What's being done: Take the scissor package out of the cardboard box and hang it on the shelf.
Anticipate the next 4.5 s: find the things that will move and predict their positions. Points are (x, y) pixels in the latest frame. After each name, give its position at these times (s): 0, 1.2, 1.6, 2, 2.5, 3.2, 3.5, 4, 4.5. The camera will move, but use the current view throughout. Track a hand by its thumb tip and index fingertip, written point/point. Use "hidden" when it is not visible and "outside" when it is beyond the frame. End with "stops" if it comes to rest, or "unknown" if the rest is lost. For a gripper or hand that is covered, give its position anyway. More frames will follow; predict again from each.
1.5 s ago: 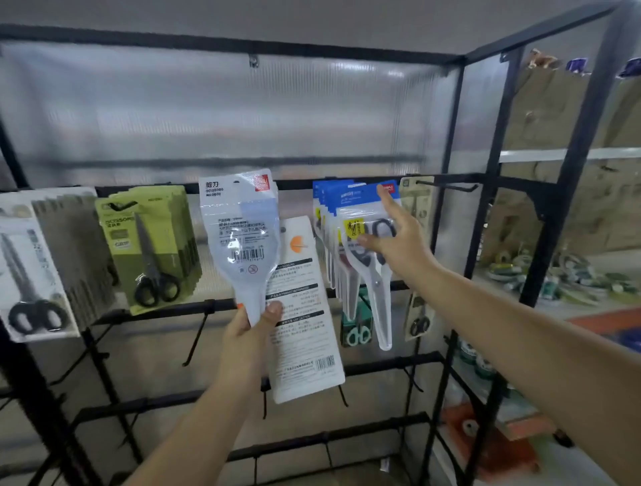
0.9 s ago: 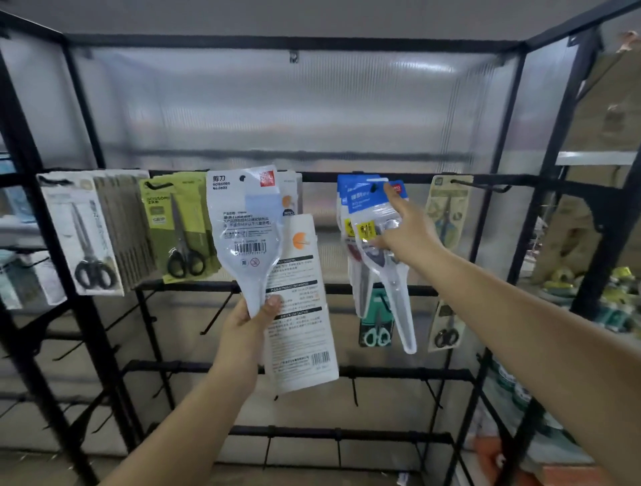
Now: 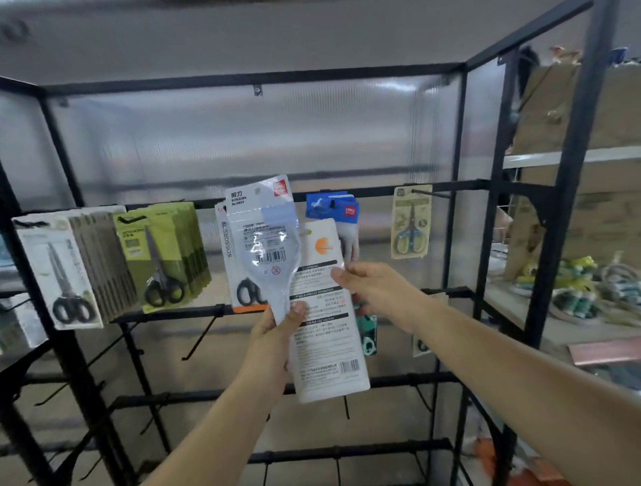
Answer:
white and orange scissor pack: (327, 313) (271, 328) (243, 284) (239, 264) (242, 272) (236, 250) stops
blue and white Deli scissor pack: (265, 243) (214, 269) (127, 283) (111, 284) (105, 287) (179, 266) (261, 261) (336, 247) (336, 252)
left hand: (306, 303)/(309, 293) (267, 334)/(274, 315) (178, 340)/(185, 338) (133, 326)/(136, 335) (119, 335)/(131, 335) (179, 356)/(169, 296) (247, 377)/(246, 308) (298, 300)/(301, 256) (298, 307)/(294, 265)
right hand: (328, 274)/(325, 282) (258, 340)/(284, 285) (233, 289)/(263, 239) (230, 261)/(248, 214) (227, 270)/(256, 227) (197, 275)/(216, 216) (285, 279)/(303, 218) (358, 239)/(359, 193) (346, 252)/(344, 211)

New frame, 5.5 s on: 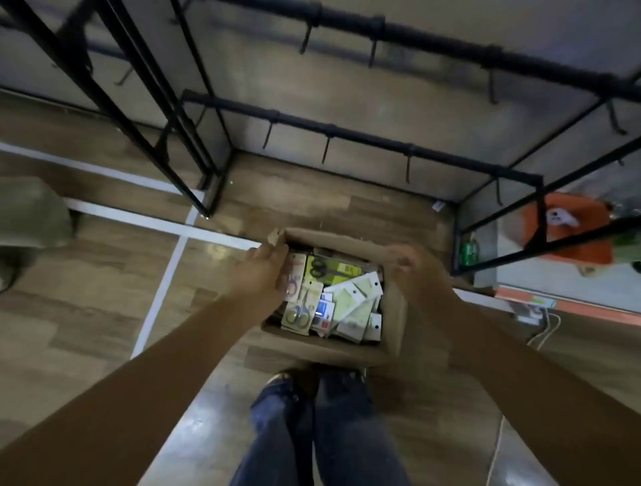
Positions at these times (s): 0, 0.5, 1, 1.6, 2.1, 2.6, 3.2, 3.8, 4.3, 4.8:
beige pack of purple-orange scissors: (293, 276) (293, 276) (294, 276) (297, 286) (289, 284) (231, 111) hidden hidden hidden hidden
green scissor pack with white back: (349, 300) (349, 300) (344, 312) (344, 315) (364, 327) (581, 254) hidden hidden hidden hidden
green scissor pack with white back: (369, 286) (369, 286) (355, 295) (352, 295) (381, 315) outside hidden hidden hidden hidden
left hand: (281, 271)/(284, 237) (294, 298)/(296, 288) (303, 279)/(283, 265) (297, 282)/(288, 281) (281, 275)/(286, 280) (242, 101)/(342, 111) unknown
right hand: (395, 266)/(386, 246) (355, 296)/(358, 286) (349, 306)/(354, 273) (350, 309)/(360, 281) (378, 306)/(380, 294) outside unknown

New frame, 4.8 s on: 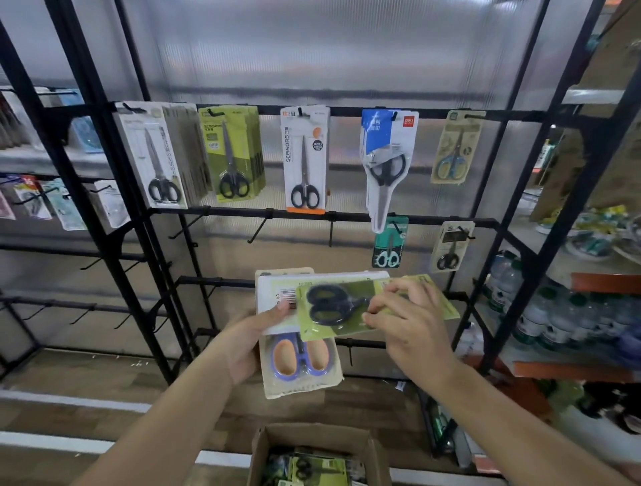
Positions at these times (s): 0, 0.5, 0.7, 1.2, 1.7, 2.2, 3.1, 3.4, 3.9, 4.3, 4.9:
beige pack of purple-orange scissors: (297, 343) (256, 324) (235, 296) (147, 236) (120, 225) (128, 217) (154, 222) (159, 221) (168, 204) (150, 181) (149, 188)
green scissor pack with white back: (285, 296) (233, 282) (216, 257) (157, 202) (127, 191) (134, 185) (184, 187) (193, 186) (220, 199) (231, 162) (225, 151)
green scissor pack with white back: (371, 306) (280, 271) (233, 239) (149, 159) (154, 153) (127, 122) (127, 122) (127, 122) (127, 122) hidden hidden
left hand: (292, 307)/(300, 309) (242, 296)/(244, 288) (222, 270)/(227, 259) (126, 214)/(136, 203) (94, 203)/(105, 190) (97, 196)/(108, 186) (151, 214)/(161, 204) (161, 212)/(164, 203) (168, 199)/(175, 186) (144, 176)/(149, 168) (137, 183)/(144, 171)
right hand: (381, 308)/(367, 315) (344, 280)/(361, 247) (278, 251)/(307, 224) (229, 174)/(240, 122) (237, 159)/(234, 110) (201, 143)/(208, 132) (187, 144)/(171, 155) (189, 161)/(178, 179) (194, 171)/(210, 164) (196, 135)/(232, 109) (180, 167)/(191, 140)

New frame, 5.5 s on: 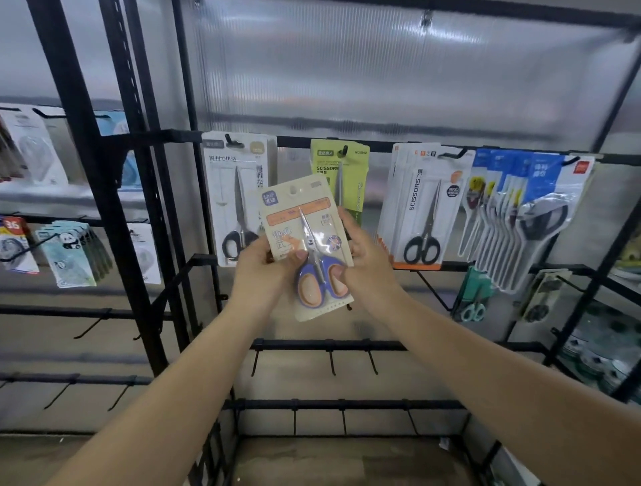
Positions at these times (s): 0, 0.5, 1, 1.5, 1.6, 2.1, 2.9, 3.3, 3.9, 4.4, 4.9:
beige pack of purple-orange scissors: (311, 246) (449, 249) outside outside outside (623, 208) (588, 205) stops
left hand: (299, 249)/(300, 231) (427, 259)/(417, 240) (599, 255)/(589, 232) (640, 252)/(625, 225) outside/(628, 223) (622, 232)/(602, 211) (505, 356)/(488, 335) outside outside outside outside
right hand: (337, 277)/(333, 212) (480, 282)/(491, 219) outside outside outside outside (550, 350)/(529, 337) outside outside outside outside

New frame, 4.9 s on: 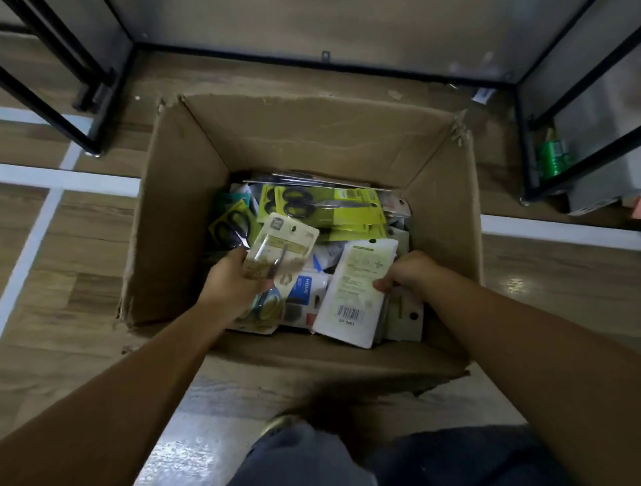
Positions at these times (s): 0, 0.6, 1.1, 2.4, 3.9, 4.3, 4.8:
green scissor pack with white back: (403, 306) (586, 274) hidden hidden hidden hidden hidden
right hand: (370, 287)/(380, 278) outside unknown

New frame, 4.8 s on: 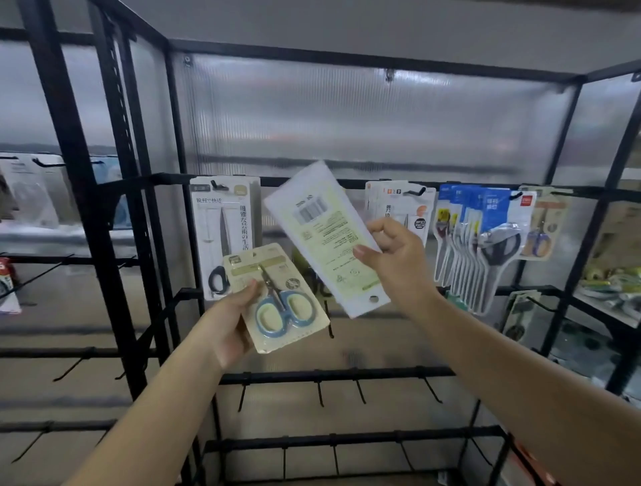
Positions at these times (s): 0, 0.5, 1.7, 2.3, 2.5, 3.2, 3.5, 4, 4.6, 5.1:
beige pack of blue-green scissors: (275, 298) (272, 315) (258, 299) (408, 340) (487, 329) (602, 242) (566, 230) (559, 224) (559, 224) hidden
green scissor pack with white back: (329, 238) (305, 281) (317, 239) (317, 239) (317, 239) (317, 239) (317, 239) (317, 239) (317, 239) hidden
left hand: (265, 281)/(278, 280) (260, 288)/(279, 284) (254, 316)/(265, 285) (366, 340)/(376, 329) (425, 329)/(428, 315) (546, 281)/(541, 267) (548, 263)/(545, 239) (528, 305)/(522, 280) (463, 483)/(456, 442) outside
right hand: (352, 247)/(356, 242) (343, 271)/(325, 257) (296, 297)/(300, 239) (433, 373)/(430, 308) (510, 365)/(510, 304) (638, 262)/(633, 218) (589, 243)/(583, 206) (548, 294)/(533, 263) (558, 467)/(528, 423) outside

